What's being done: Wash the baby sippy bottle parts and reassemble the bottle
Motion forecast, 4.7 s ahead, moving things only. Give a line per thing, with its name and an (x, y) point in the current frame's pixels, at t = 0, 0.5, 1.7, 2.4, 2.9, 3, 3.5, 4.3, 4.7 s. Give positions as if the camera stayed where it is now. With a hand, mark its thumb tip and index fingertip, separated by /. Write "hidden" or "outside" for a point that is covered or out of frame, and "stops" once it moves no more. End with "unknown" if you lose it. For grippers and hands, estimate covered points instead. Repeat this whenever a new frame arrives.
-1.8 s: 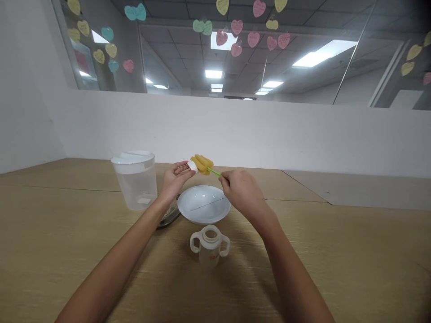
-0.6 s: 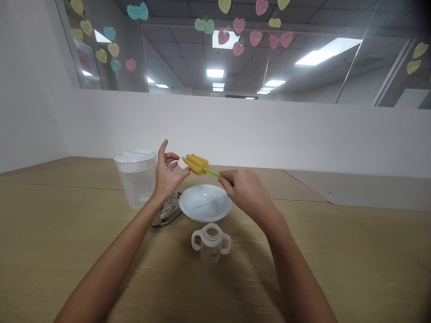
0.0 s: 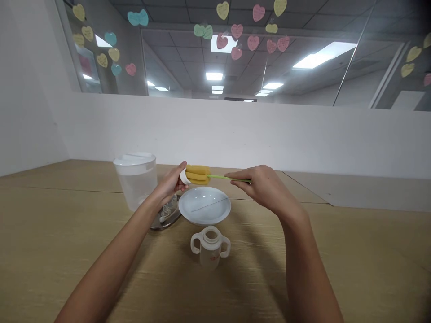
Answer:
yellow sponge brush with green handle: (216, 177) (216, 172) (224, 184) (223, 187) (223, 187) (224, 187) (225, 187) (229, 188) (232, 184)
white screw collar ring: (185, 177) (187, 164) (158, 214) (163, 210) stops
sippy bottle with two handles: (210, 247) (210, 247) (210, 247) (210, 247) (210, 247) (210, 247) (210, 247) (212, 247) (213, 237)
left hand: (188, 162)/(192, 172) (188, 163)/(186, 153) (166, 215)/(166, 205) (170, 210)/(170, 200) (170, 216)/(172, 199) (170, 217)/(172, 198) (173, 200)/(166, 190) (206, 267)/(223, 230) (209, 252)/(221, 225)
right hand: (234, 182)/(226, 178) (232, 179)/(225, 179) (239, 189)/(245, 200) (237, 191)/(240, 202) (237, 191)/(240, 202) (237, 191)/(239, 202) (238, 191)/(237, 198) (240, 191)/(240, 198) (243, 188)/(241, 194)

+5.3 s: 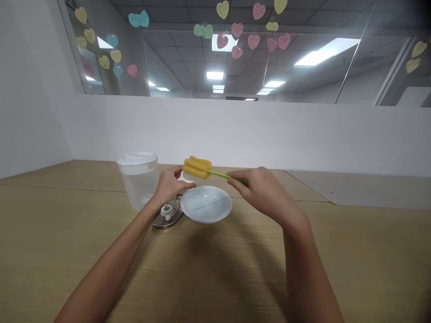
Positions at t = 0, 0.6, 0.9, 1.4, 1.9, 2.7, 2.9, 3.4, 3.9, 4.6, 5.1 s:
yellow sponge brush with green handle: (217, 174) (215, 184) (209, 183) (205, 182) (201, 178) (203, 179) (204, 175) (207, 173) (268, 155) (258, 164) (258, 166)
left hand: (196, 184)/(192, 168) (187, 181)/(197, 168) (190, 183)/(198, 168) (193, 184)/(197, 168) (195, 186)/(196, 173) (196, 189)/(197, 176) (196, 186)/(197, 171) (198, 185)/(198, 168) (192, 182)/(191, 167) (201, 190)/(208, 189) (194, 182)/(195, 165)
right hand: (233, 179)/(234, 193) (229, 190)/(239, 200) (222, 187)/(225, 199) (217, 174)/(225, 196) (215, 175)/(214, 180) (214, 171)/(218, 181) (219, 173)/(215, 174) (217, 165)/(219, 173) (306, 139)/(302, 159) (288, 144)/(288, 158) (283, 146)/(282, 159)

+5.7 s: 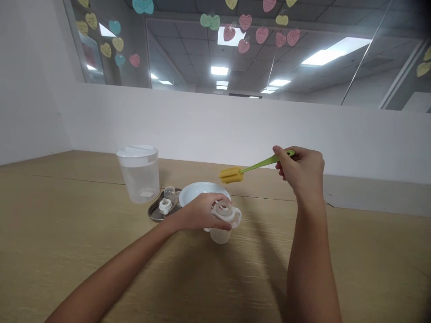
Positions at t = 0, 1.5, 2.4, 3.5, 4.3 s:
yellow sponge brush with green handle: (253, 167) (243, 171) (234, 204) stops
sippy bottle with two handles: (222, 222) (222, 233) stops
left hand: (231, 228)/(231, 209) (206, 196)/(208, 169) (163, 199)/(164, 192) (182, 201)/(178, 198) (179, 197)/(175, 196)
right hand: (275, 149)/(275, 160) (257, 163)/(258, 173) (249, 218)/(252, 216) (230, 188)/(234, 190) (231, 197)/(229, 196)

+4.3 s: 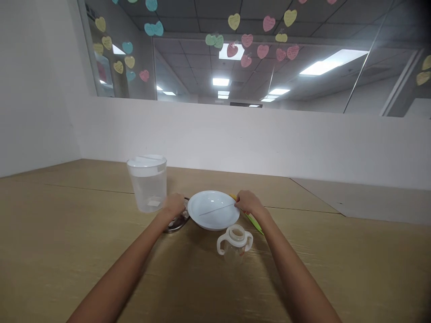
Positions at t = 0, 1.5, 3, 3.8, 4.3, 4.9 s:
clear nipple with weighted straw: hidden (201, 179) (216, 179) stops
thin wire straw brush: (217, 209) (234, 168) (240, 168) (231, 173) (226, 178) (222, 182)
left hand: (187, 206)/(183, 204) (197, 186)/(197, 188) (212, 183)/(214, 185) (212, 183)/(213, 187) (209, 181)/(209, 188) (211, 185)/(210, 191)
right hand: (240, 206)/(238, 205) (253, 164)/(256, 170) (270, 152)/(262, 154) (257, 160)/(255, 164) (248, 163)/(247, 167) (237, 166)/(236, 170)

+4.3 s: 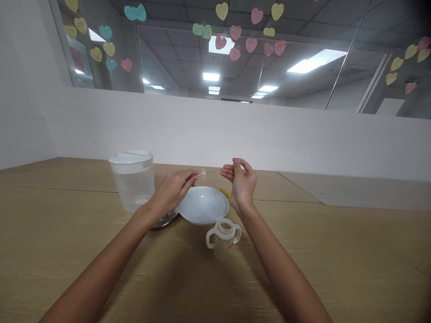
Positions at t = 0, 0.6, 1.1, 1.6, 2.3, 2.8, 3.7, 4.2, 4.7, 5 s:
clear nipple with weighted straw: (201, 175) (202, 177) (206, 179) (208, 177) (206, 176) (209, 176) (213, 171) (206, 175) stops
thin wire straw brush: (213, 173) (210, 177) hidden hidden hidden (216, 170) (240, 159) (233, 161) stops
left hand: (196, 177)/(196, 184) (198, 180)/(198, 187) (201, 183)/(204, 185) (209, 179)/(209, 183) (209, 179)/(210, 182) (207, 180)/(208, 181) (208, 176)/(211, 174) stops
right hand: (235, 157)/(234, 162) (225, 161)/(223, 165) (219, 165)/(215, 166) (216, 167)/(211, 166) (209, 172)/(204, 173) (223, 162)/(216, 163) (265, 145)/(257, 144) (263, 145)/(257, 142) (250, 149)/(242, 147) (256, 148)/(247, 145)

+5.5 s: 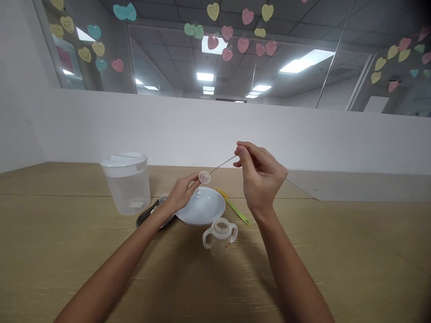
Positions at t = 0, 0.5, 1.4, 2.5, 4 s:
right hand: (243, 150)/(236, 146) (233, 154)/(225, 153) (205, 169)/(199, 167) (209, 164)/(205, 166) (211, 174)/(206, 179)

